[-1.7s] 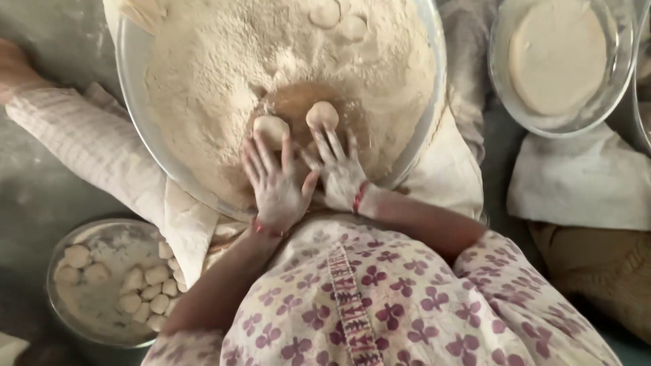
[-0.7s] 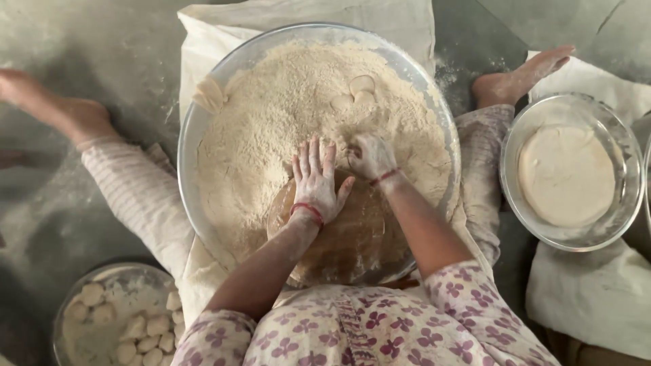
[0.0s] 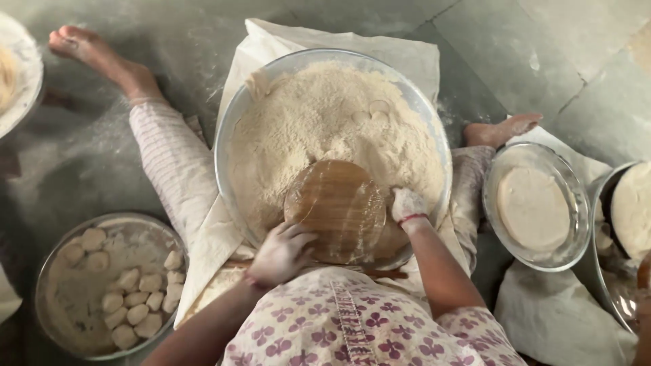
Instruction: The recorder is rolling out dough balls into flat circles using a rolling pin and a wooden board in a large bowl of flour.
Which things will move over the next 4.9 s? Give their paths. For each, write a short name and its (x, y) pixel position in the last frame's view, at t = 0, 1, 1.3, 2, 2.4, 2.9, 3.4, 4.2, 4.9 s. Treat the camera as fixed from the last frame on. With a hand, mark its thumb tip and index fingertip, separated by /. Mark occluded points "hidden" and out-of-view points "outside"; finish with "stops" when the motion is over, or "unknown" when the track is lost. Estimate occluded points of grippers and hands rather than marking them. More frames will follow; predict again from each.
wooden rolling pin: (317, 268) (326, 259) (330, 233) (334, 192) (333, 236) (333, 230) (328, 228) (318, 247) (326, 233)
piece of dough: (393, 199) (329, 204) (329, 190) (348, 194) (344, 202) (344, 195) (340, 196) (330, 189) (335, 196)
left hand: (310, 254)/(314, 233) (315, 263)/(314, 256) (320, 225)/(319, 218) (305, 168)/(297, 134) (310, 224)/(307, 189) (305, 234)/(305, 185) (313, 196)/(303, 162) (302, 240)/(311, 223) (296, 221)/(285, 184)
right hand: (396, 196)/(395, 191) (314, 207)/(305, 181) (325, 192)/(325, 166) (392, 179)/(398, 190) (394, 208)/(398, 209) (396, 208)/(401, 206) (391, 207)/(397, 214) (316, 194)/(314, 160) (381, 202)/(394, 176)

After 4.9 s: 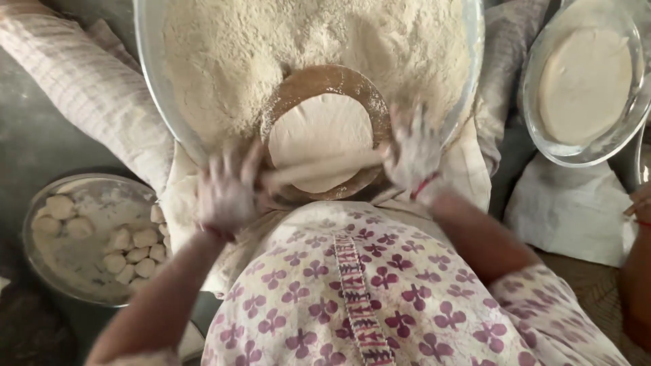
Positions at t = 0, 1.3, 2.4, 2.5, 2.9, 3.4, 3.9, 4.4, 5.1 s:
wooden rolling pin: (323, 168) (330, 102) (303, 202) (304, 196) (304, 219) stops
piece of dough: (320, 141) (337, 126) (323, 123) (322, 125) (287, 147) (605, 206) (582, 95) stops
piece of dough: hidden hidden hidden hidden hidden hidden hidden (370, 68) (390, 106)
left hand: (277, 183)/(253, 138) (274, 69)/(247, 13) (318, 208)/(316, 202) (319, 186)/(327, 187) (325, 167)/(329, 145) (301, 133)/(286, 95) (314, 140)/(288, 97) (340, 131)/(313, 86) (332, 123)/(307, 84)
right hand: (380, 137)/(395, 101) (412, 61)/(446, 25) (361, 136)/(385, 98) (362, 107)/(368, 98) (320, 190)/(318, 188) (536, 154)/(539, 144) (447, 57)/(461, 39) (373, 57)/(380, 51) (390, 117)/(385, 98)

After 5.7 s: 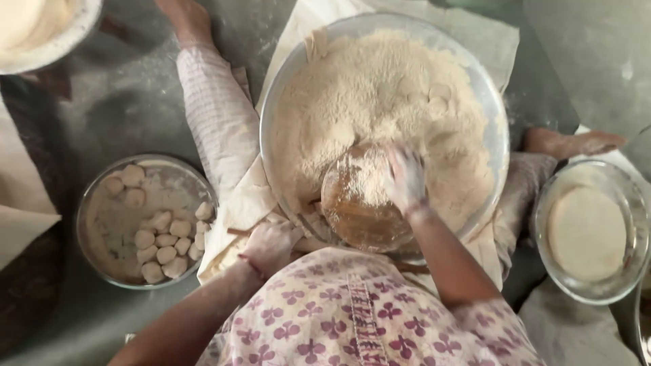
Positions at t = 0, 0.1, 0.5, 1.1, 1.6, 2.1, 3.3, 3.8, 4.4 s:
wooden rolling pin: (325, 249) (326, 246) (360, 221) (354, 205) (359, 193) (371, 168) (342, 241) (328, 229) (344, 239)
piece of dough: (392, 171) (378, 162) (364, 176) (386, 179) (388, 176) (393, 171) (365, 186) (360, 185) (384, 181)
left hand: (305, 257)/(300, 236) (306, 255)/(301, 237) (335, 230)/(348, 212) (349, 181)/(349, 146) (354, 157)/(349, 120) (357, 140)/(348, 98) (322, 241)/(331, 221) (317, 225)/(322, 202) (337, 205)/(331, 168)
right hand: (382, 164)/(384, 149) (372, 162)/(371, 143) (356, 168)/(358, 139) (434, 187)/(435, 190) (439, 190)/(443, 194) (447, 176)/(451, 183) (344, 188)/(349, 152) (373, 196)/(389, 163) (430, 227)/(445, 206)

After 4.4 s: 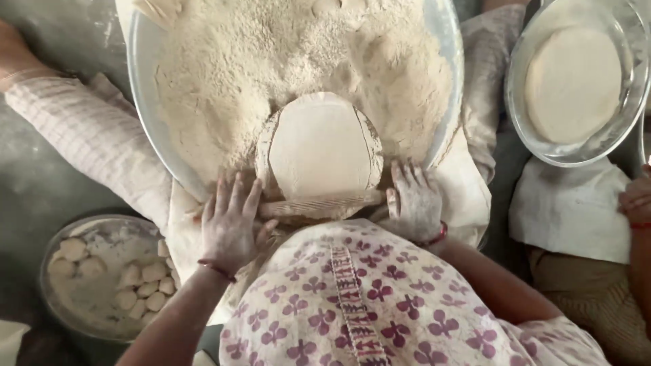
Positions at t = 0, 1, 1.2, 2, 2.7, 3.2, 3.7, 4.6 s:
wooden rolling pin: (317, 205) (299, 219) (304, 208) (300, 184) (318, 149) (302, 185) (310, 217) (305, 206)
piece of dough: (319, 146) (325, 164) (291, 168) (299, 160) (321, 139) (318, 141) (307, 153) (318, 137)
left hand: (276, 198)/(254, 157) (259, 252)/(255, 232) (265, 246)/(259, 225) (263, 219)/(254, 189) (280, 137)/(255, 94) (275, 206)/(275, 181) (287, 243)/(285, 215) (264, 195)/(265, 189)
right hand: (389, 173)/(399, 142) (311, 159)/(304, 118) (273, 181)/(253, 142) (336, 147)/(344, 107) (392, 128)/(407, 96) (344, 150)/(341, 105) (294, 180)/(281, 137) (361, 164)/(375, 134)

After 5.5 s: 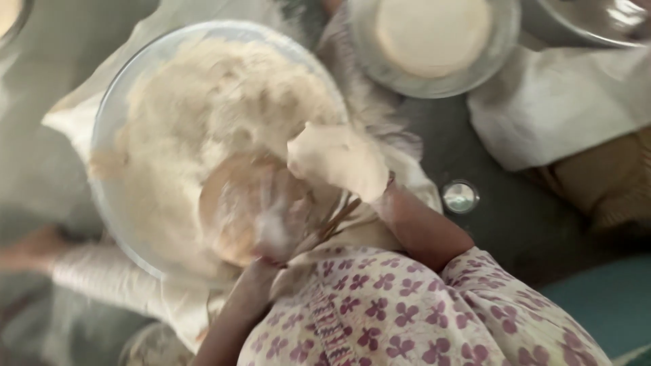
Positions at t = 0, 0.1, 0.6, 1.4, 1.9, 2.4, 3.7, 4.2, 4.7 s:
wooden rolling pin: (310, 242) (310, 242) (310, 242) (310, 242) (310, 242) (310, 242) (302, 231) (316, 222) (272, 182)
piece of dough: (340, 159) (398, 131) (435, 12) stops
piece of dough: hidden hidden hidden (197, 161) (300, 103) hidden (315, 121) (252, 201) (246, 181)
left hand: (303, 204)/(290, 178) (277, 204)/(255, 179) (264, 191)/(228, 172) (268, 193)/(228, 174) (256, 191)/(219, 174) (254, 182)/(218, 166) (261, 291)/(244, 272) (271, 280)/(255, 267) (218, 225)/(183, 203)
right hand: (309, 154)/(300, 157) (361, 123)/(355, 126) (359, 60)/(371, 28) (214, 162)/(201, 152) (291, 115)/(299, 94) (319, 111)/(313, 104) (309, 110)/(306, 114) (245, 210)/(220, 191) (264, 133)/(248, 119)

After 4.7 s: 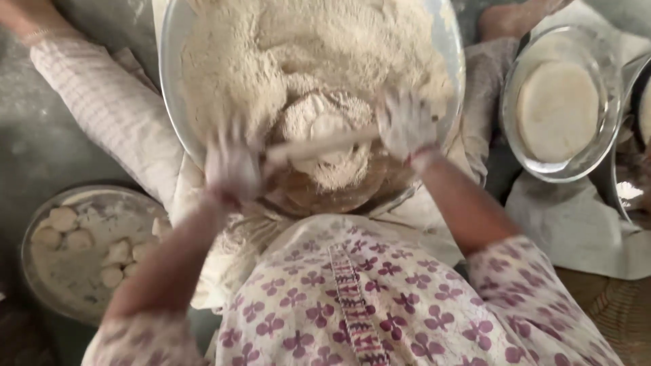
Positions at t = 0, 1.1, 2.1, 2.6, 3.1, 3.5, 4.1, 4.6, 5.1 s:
wooden rolling pin: (320, 144) (333, 106) (340, 114) (335, 203) (329, 187) (335, 76) (336, 203) (345, 90) (325, 125)
piece of dough: (331, 137) (341, 134) (343, 135) (332, 148) (317, 146) (329, 134) (334, 141) (342, 146) (341, 145)
left hand: (281, 158)/(260, 113) (284, 86)/(258, 42) (297, 105)/(276, 58) (297, 214)/(302, 193) (295, 204)/(294, 183) (280, 54)/(247, 5) (296, 213)/(303, 192) (288, 58)/(264, 16) (265, 103)/(227, 66)
right hand: (377, 108)/(369, 83) (404, 89)/(411, 93) (410, 100)/(418, 105) (324, 151)/(321, 113) (321, 154)/(324, 117) (401, 51)/(432, 21) (308, 157)/(313, 115) (412, 61)/(439, 31) (385, 88)/(403, 54)

